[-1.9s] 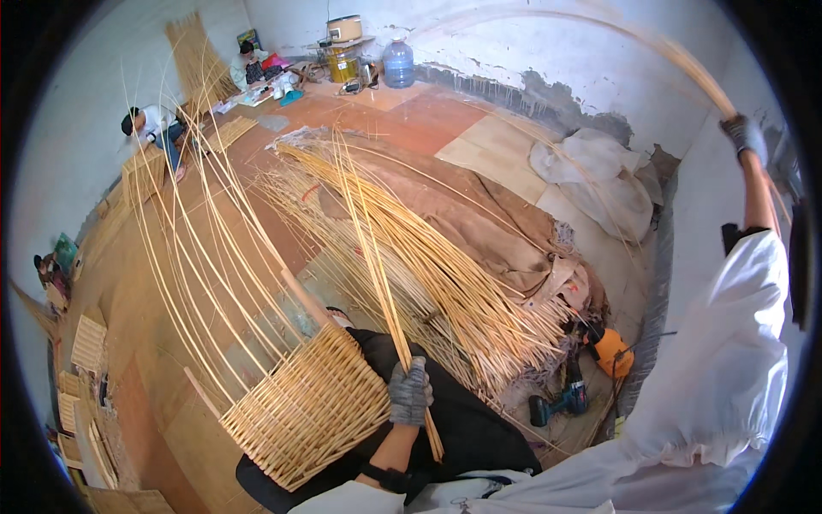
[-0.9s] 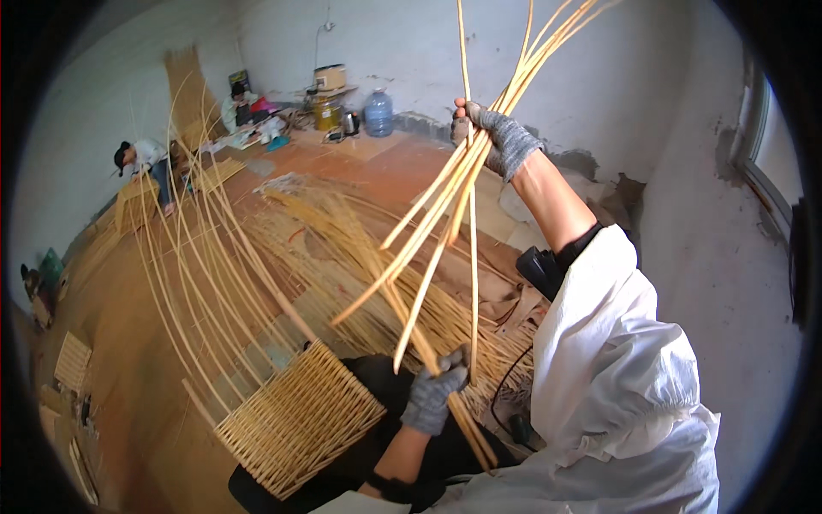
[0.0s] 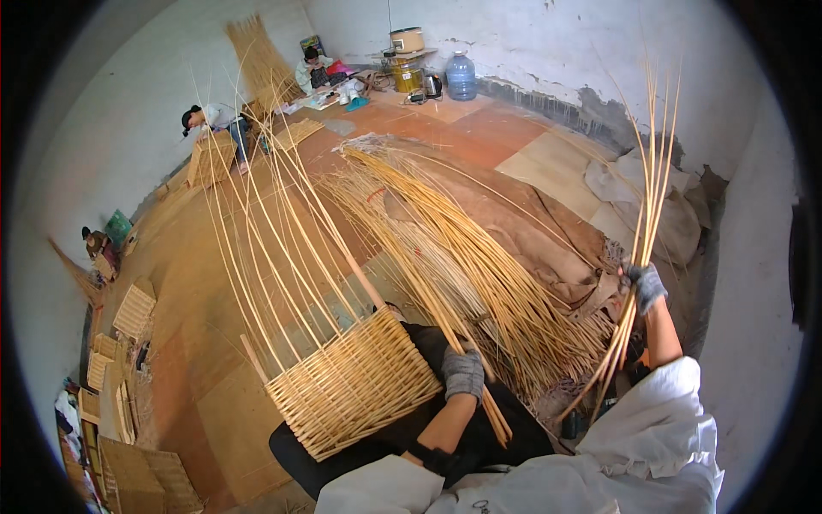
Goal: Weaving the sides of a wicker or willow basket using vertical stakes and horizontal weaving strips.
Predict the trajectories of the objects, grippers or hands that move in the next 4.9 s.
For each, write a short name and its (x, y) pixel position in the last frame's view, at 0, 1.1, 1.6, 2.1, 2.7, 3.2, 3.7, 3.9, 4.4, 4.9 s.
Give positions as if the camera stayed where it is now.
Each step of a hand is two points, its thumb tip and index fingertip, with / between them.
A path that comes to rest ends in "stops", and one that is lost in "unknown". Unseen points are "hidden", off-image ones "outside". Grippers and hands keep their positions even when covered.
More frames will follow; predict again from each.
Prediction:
partly woven wicker basket: (353, 382) (353, 382) (353, 382) (353, 382) (353, 382) (353, 382) (355, 408) (363, 396) stops
bundle of willow rods: (434, 308) (448, 337) (488, 340) (437, 358) (461, 385) (390, 476) (390, 476) (390, 476) (390, 476) (375, 501)
handful of willow rods: (645, 244) (472, 304) hidden hidden hidden hidden hidden hidden hidden hidden
left hand: (472, 345)/(469, 348) (434, 432)/(430, 417) (409, 457)/(404, 453) (411, 450)/(409, 453) (338, 468)/(344, 468) (260, 398)/(269, 396) (261, 409)/(267, 405) (333, 374)/(313, 359) (320, 437)/(299, 417) outside
right hand: (620, 258)/(621, 257) (468, 317)/(429, 303) (522, 290)/(500, 294) (551, 337)/(551, 333) (521, 306)/(509, 302) (381, 309)/(386, 294) (387, 334)/(386, 336) (378, 324)/(381, 323) (429, 356)/(428, 342) (426, 461)/(429, 455)

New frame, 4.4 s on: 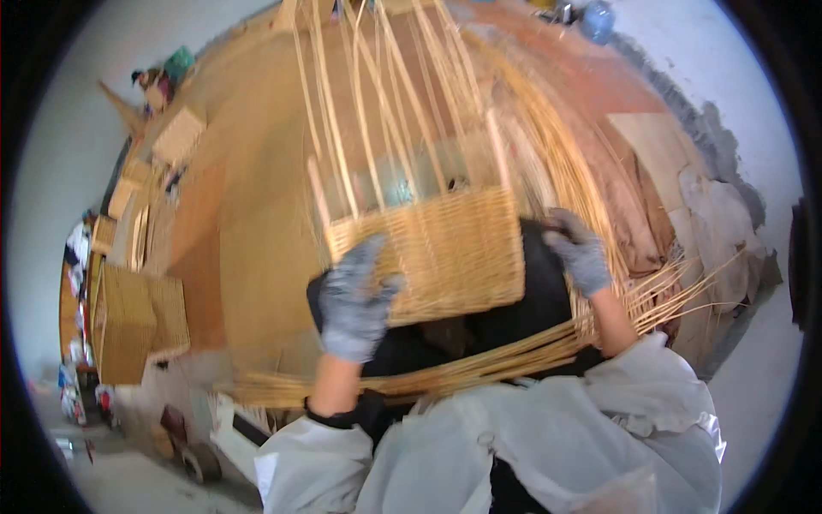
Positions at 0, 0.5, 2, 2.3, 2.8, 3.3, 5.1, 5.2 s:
partly woven wicker basket: (430, 254) (430, 254) (430, 254) (418, 263) (423, 265) (417, 260) (408, 265) (407, 264)
bundle of willow rods: (475, 366) (412, 386) (493, 368) stops
willow weaving strip: hidden hidden (565, 211) (557, 171) (555, 168) (558, 168) (548, 177) (552, 184)
left hand: (391, 290)/(375, 257) (336, 401)/(331, 392) (433, 273)/(431, 257) (441, 233)/(417, 213) (443, 233)/(416, 211) (453, 230)/(423, 205) (501, 229)/(468, 202) (501, 230)/(469, 204)
right hand: (539, 242)/(539, 229) (480, 356)/(482, 351) (553, 215)/(547, 220) (551, 169)/(546, 175) (538, 170)/(532, 175) (542, 172)/(536, 177) (534, 174)/(528, 179) (536, 178)/(530, 181)

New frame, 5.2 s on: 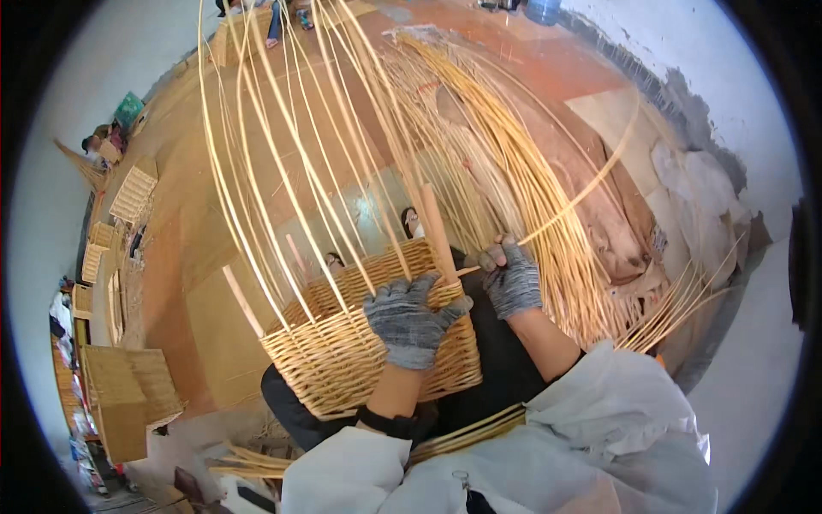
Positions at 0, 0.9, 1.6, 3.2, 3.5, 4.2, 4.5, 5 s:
partly woven wicker basket: (370, 344) (374, 341) (375, 344) (393, 317) (393, 324) (365, 359) (365, 359) (362, 344)
willow weaving strip: (527, 239) (601, 273) hidden (446, 122) (472, 209) hidden hidden hidden
willow weaving strip: hidden hidden hidden hidden hidden (589, 320) (556, 254) (521, 222)
left hand: (467, 310)/(425, 281) (471, 288)/(453, 267) (377, 311)/(386, 311) (487, 296)/(443, 250) (478, 291)/(451, 260) (355, 440)/(359, 428) (353, 341)/(353, 328) (378, 287)/(356, 271)
right hand: (506, 232)/(499, 237) (504, 282)/(494, 277) (431, 255)/(434, 244) (446, 198)/(448, 194) (487, 217)/(490, 217) (671, 253)/(666, 269) (519, 272)/(511, 275) (465, 247)/(460, 249)

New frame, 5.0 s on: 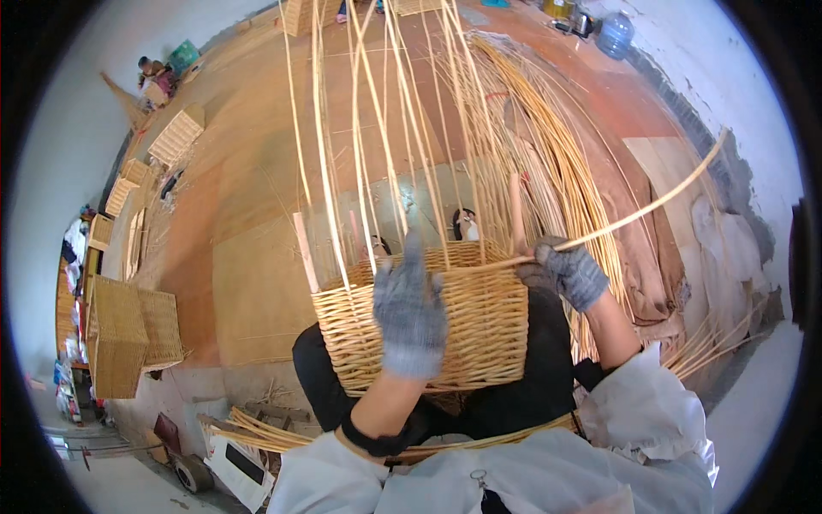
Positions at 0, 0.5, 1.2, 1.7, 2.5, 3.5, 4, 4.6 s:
willow weaving strip: (578, 240) (573, 169) (521, 159) (651, 254) (645, 242) stops
willow weaving strip: hidden hidden hidden hidden hidden (563, 242) (586, 232) (455, 138)
left hand: (441, 275)/(420, 256) (469, 276)/(450, 283) (468, 253)/(448, 268) (492, 263)/(449, 273) (413, 457)/(409, 448) (400, 301)/(367, 275) (435, 270)/(411, 264) (446, 256)/(427, 270)
right hand: (534, 252)/(525, 253) (529, 212)/(530, 198) (478, 181)/(485, 174) (602, 247)/(591, 244) (506, 456)/(502, 443) (525, 244)/(518, 247) (522, 253)/(518, 250) (455, 161)/(461, 141)

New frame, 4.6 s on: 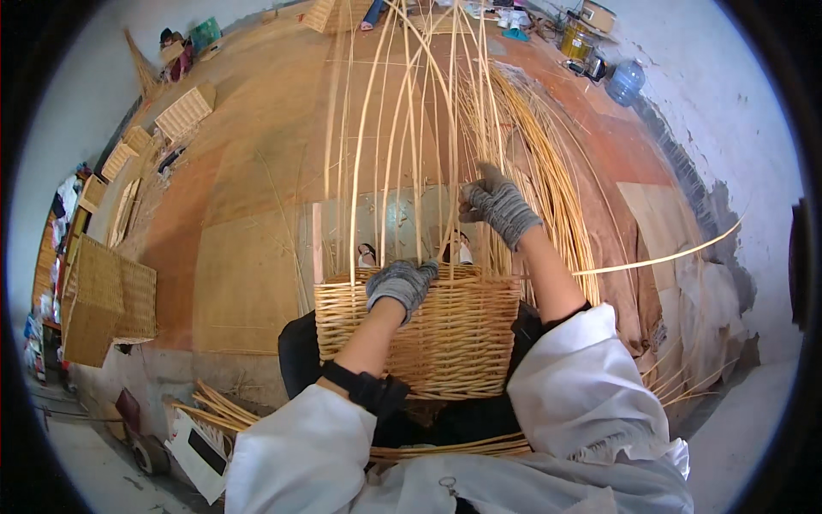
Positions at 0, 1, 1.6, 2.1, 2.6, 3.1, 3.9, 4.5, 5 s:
partly woven wicker basket: (417, 334) (430, 339) (425, 337) (437, 329) (431, 333) (419, 338) (438, 333) (452, 320) (427, 336)
willow weaving strip: (485, 161) (625, 247) (638, 252) (619, 230) (628, 270) (667, 341) (381, 257) (533, 208) (523, 197)
left hand: (459, 266)/(437, 277) (474, 273)/(429, 273) (515, 289)/(501, 273) (520, 314)/(496, 263) (530, 269)/(517, 252) (547, 288)/(531, 276) (432, 254)/(427, 260) (510, 278)/(498, 248) (527, 332)/(506, 289)
right hand: (482, 181)/(490, 165) (559, 257)/(569, 246) (603, 253)/(613, 250) (585, 252)/(582, 250) (589, 272)/(583, 276) (618, 309)/(618, 291) (514, 291)/(530, 268) (531, 272)/(531, 261) (507, 242)/(509, 232)

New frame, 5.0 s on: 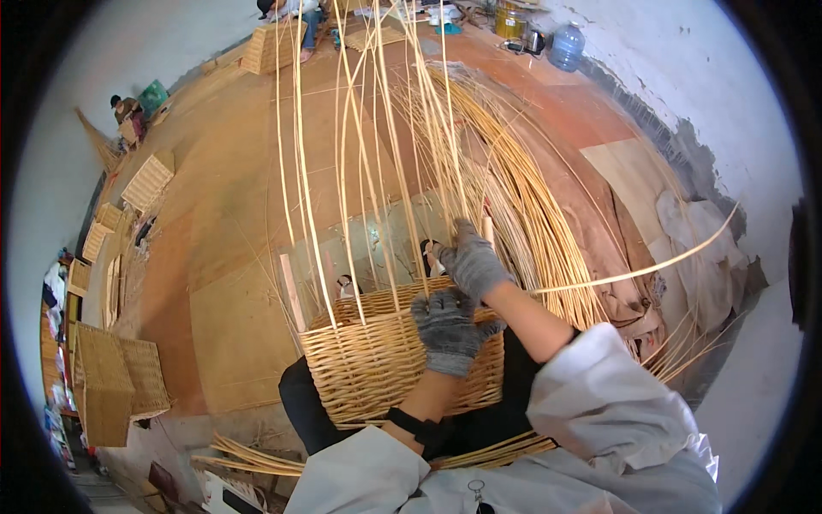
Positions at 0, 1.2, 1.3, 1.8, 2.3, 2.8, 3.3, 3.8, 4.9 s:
willow weaving strip: hidden hidden (531, 411) (567, 347) (496, 268) (530, 260) (459, 166) (348, 137) (466, 163)
left hand: (500, 331)/(468, 294) (384, 470)/(390, 461) (352, 459)/(358, 450) (378, 437)/(380, 422) (349, 342)/(317, 321) (346, 303)/(331, 291) (374, 315)/(359, 313) (359, 294)/(348, 302) (386, 297)/(351, 309)
right hand: (455, 249)/(456, 237) (483, 464)/(483, 455) (483, 467)/(478, 453) (533, 342)/(533, 347) (445, 281)/(444, 279) (441, 295)/(435, 292) (412, 230)/(420, 218) (346, 190)/(346, 152) (435, 245)/(439, 251)

